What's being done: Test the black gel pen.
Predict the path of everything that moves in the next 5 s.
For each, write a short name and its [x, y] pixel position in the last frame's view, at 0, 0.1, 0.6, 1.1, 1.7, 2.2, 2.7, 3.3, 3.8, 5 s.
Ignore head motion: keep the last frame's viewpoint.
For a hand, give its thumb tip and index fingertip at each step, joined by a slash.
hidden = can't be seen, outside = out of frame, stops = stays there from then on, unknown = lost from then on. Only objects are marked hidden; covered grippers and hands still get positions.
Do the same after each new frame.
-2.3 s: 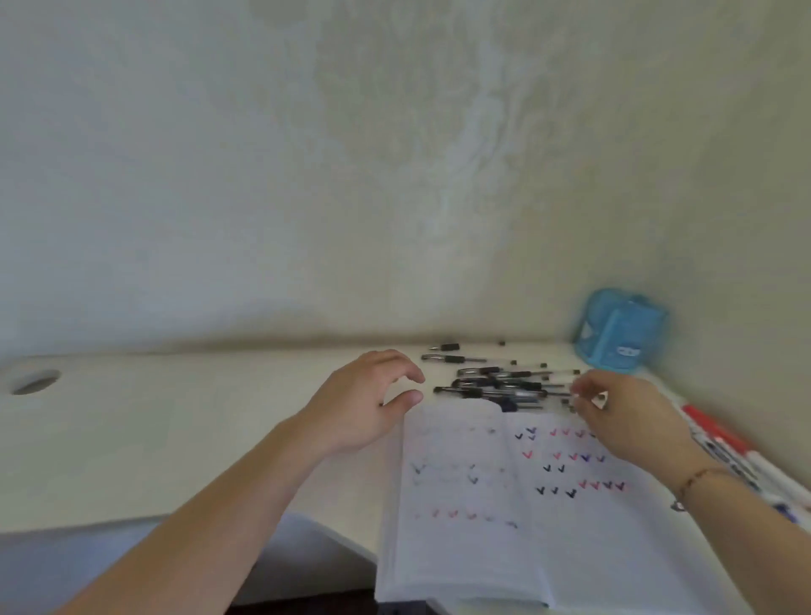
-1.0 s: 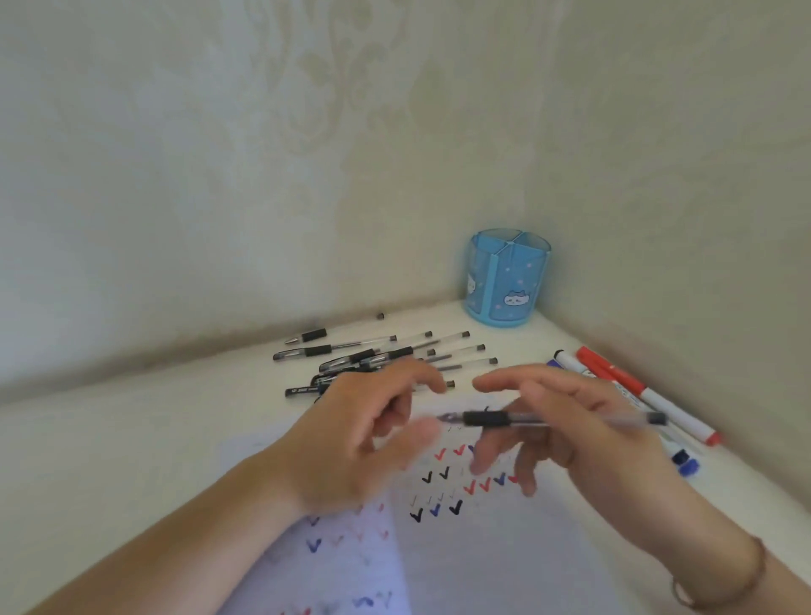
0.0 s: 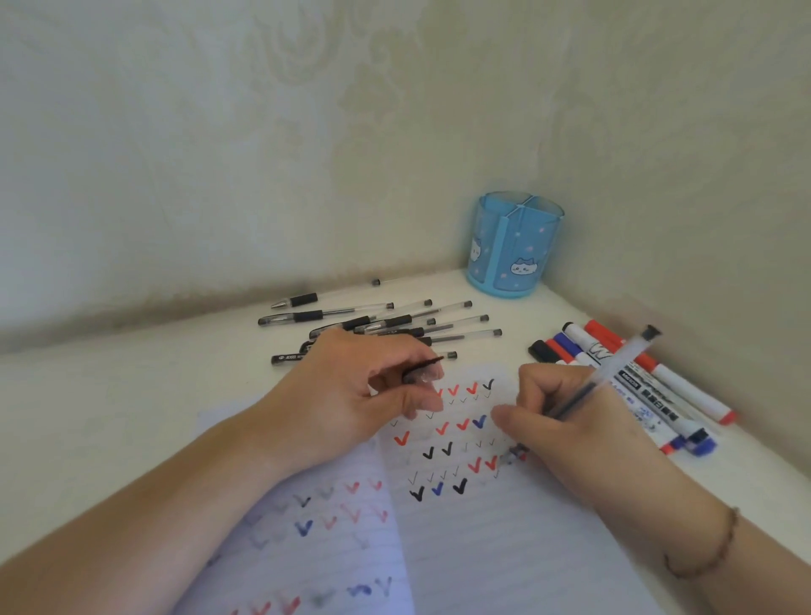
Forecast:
black gel pen: [588, 391] [605, 386] [551, 408] [561, 385] [645, 314] hidden hidden hidden hidden hidden
black gel pen: hidden [335, 353] [335, 353] [335, 353] [373, 335] [363, 327] [403, 304] [535, 444] [541, 420] [596, 373]
left hand: [453, 398]/[445, 381] [457, 396]/[449, 356] [464, 408]/[457, 397] [483, 417]/[480, 405] [377, 343]/[371, 332] [387, 358]/[368, 346] [383, 311]/[380, 321] [471, 419]/[457, 446] [481, 413]/[468, 415] [428, 376]/[439, 354]
right hand: [483, 403]/[536, 431] [490, 385]/[535, 409] [491, 418]/[503, 402] [484, 431]/[490, 402] [648, 317]/[640, 315] [617, 336]/[624, 341] [520, 352]/[523, 333] [472, 422]/[485, 437] [487, 398]/[508, 412] [561, 368]/[539, 352]

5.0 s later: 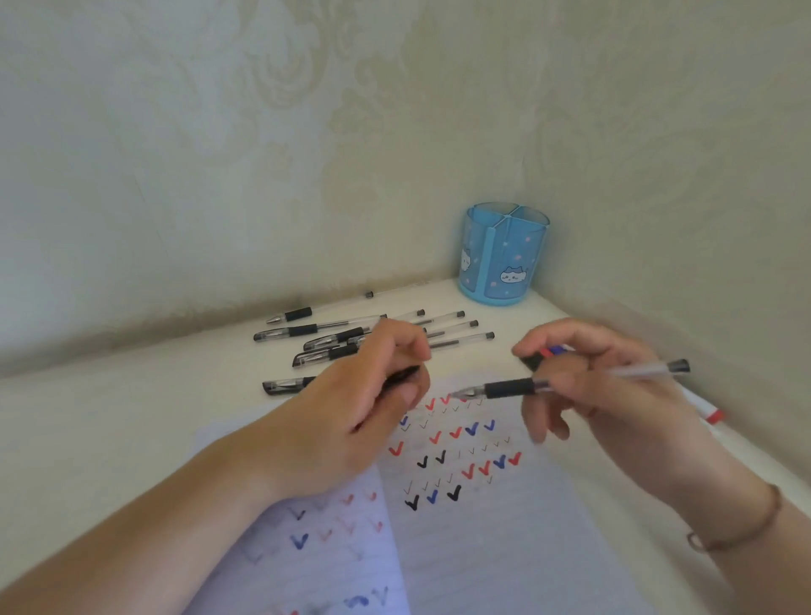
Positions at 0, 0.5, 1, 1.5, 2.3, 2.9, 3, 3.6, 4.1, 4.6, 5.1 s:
black gel pen: [570, 380] [576, 403] [577, 401] [561, 391] [533, 379] [599, 351] [597, 354] hidden hidden hidden hidden
black gel pen with label: [302, 384] [302, 384] [302, 384] [302, 384] [302, 384] [349, 376] [348, 377] [460, 364] [532, 370] [566, 402] [584, 404]
left hand: [419, 387]/[429, 365] [435, 418]/[449, 408] [439, 420]/[453, 394] [444, 398]/[441, 388] [448, 399]/[455, 377] [352, 376]/[340, 370] [350, 375]/[338, 376] [425, 374]/[422, 372] [421, 386]/[425, 396] [426, 407]/[423, 387] [428, 414]/[426, 397]
right hand: [545, 375]/[524, 360] [497, 415]/[556, 434] [503, 416]/[558, 432] [516, 394]/[536, 388] [500, 404]/[500, 383] [582, 374]/[602, 375] [581, 375]/[601, 377] [517, 360]/[510, 350] [535, 373]/[536, 379] [500, 425]/[515, 420] [512, 416]/[562, 432]

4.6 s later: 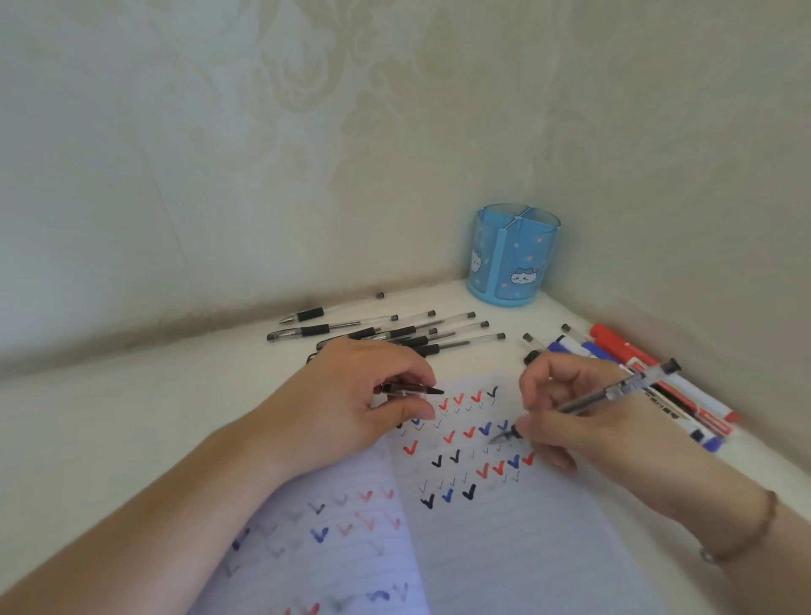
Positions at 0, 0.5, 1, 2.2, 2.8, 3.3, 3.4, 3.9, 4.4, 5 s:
black gel pen with label: [585, 401] [602, 404] [600, 401] [487, 381] [496, 348] [512, 370] [515, 384] [604, 353] hidden hidden
black gel pen: hidden hidden hidden hidden hidden [408, 325] [408, 325] [409, 329] [484, 345] [516, 373]
left hand: [442, 406]/[438, 386] [443, 413]/[441, 397] [445, 421]/[442, 404] [462, 389]/[463, 371] [422, 350]/[422, 339] [446, 365]/[439, 368] [460, 387]/[453, 367] [389, 361]/[389, 343] [407, 339]/[411, 330] [455, 372]/[456, 379]
right hand: [515, 425]/[530, 419] [525, 416]/[577, 432] [530, 416]/[577, 434] [557, 374]/[528, 353] [597, 348]/[557, 336] [521, 378]/[519, 353] [513, 389]/[510, 375] [617, 377]/[616, 376] [545, 358]/[550, 327] [560, 370]/[527, 354]

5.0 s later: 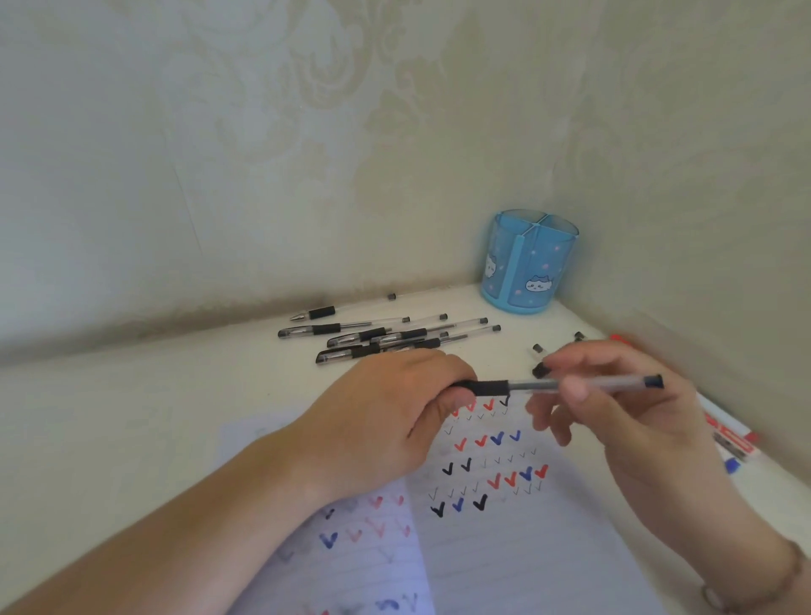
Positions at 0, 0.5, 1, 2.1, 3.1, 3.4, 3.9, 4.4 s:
black gel pen: [539, 385] [554, 411] [634, 393] [663, 394] [579, 415] [573, 418] [516, 360] [520, 397]
left hand: [472, 380]/[471, 387] [487, 404]/[488, 417] [442, 380]/[448, 358] [456, 415]/[467, 395] [472, 412]/[484, 389] [475, 408]/[483, 386] [440, 360]/[449, 331] [464, 389]/[466, 364]
right hand: [587, 386]/[549, 366] [557, 395]/[537, 393] [577, 374]/[557, 402] [534, 410]/[586, 425] [554, 414]/[525, 397] [543, 419]/[523, 404] [579, 377]/[566, 350] [529, 407]/[529, 397]

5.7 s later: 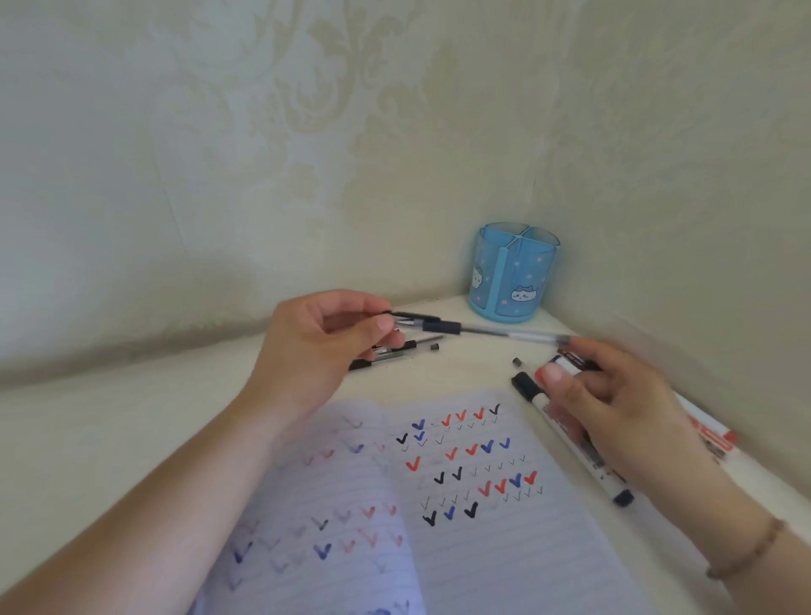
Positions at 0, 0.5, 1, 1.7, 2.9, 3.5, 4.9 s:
black gel pen: [475, 330] [547, 423] [549, 457] [541, 481] [578, 413] [542, 412] [609, 385]
left hand: [384, 320]/[387, 309] [472, 419]/[480, 416] [478, 450]/[487, 460] [412, 391]/[421, 386] [428, 386]/[437, 380] [451, 402]/[459, 405] [358, 364]/[356, 353]
right hand: [547, 367]/[542, 345] [511, 438]/[508, 419] [495, 469]/[497, 456] [446, 484]/[504, 509] [522, 401]/[542, 404] [525, 411]/[513, 409] [593, 396]/[606, 395]

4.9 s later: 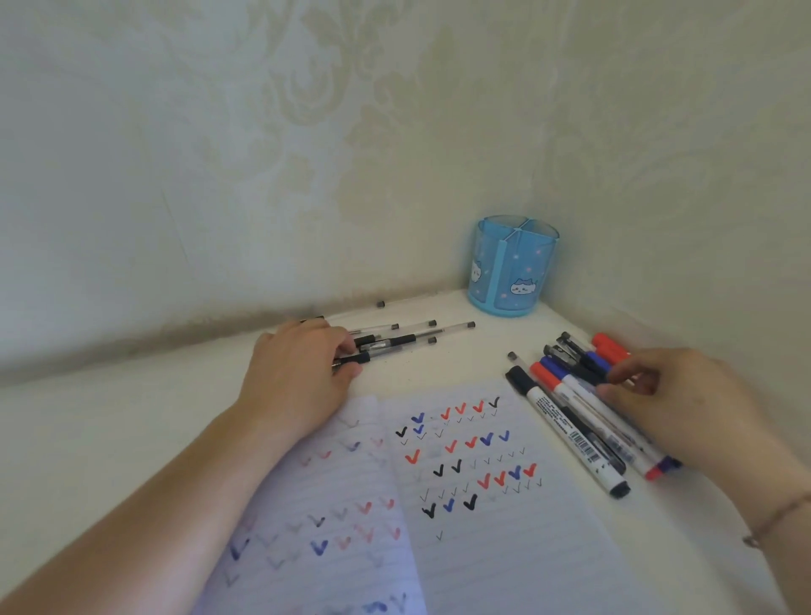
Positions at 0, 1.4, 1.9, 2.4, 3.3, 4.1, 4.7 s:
black gel pen: [374, 354] [505, 408] [550, 402] [557, 462] [563, 443] [528, 401] [527, 409]
left hand: [357, 358]/[355, 347] [463, 397]/[459, 413] [457, 396]/[474, 384] [425, 369]/[449, 341] [441, 401]/[461, 374] [455, 404]/[458, 386] [453, 407]/[453, 388]
right hand: [592, 388]/[606, 387] [512, 418]/[506, 398] [559, 388]/[525, 378] [450, 476]/[504, 501] [458, 449]/[510, 480] [512, 402]/[488, 387] [511, 417]/[484, 393]

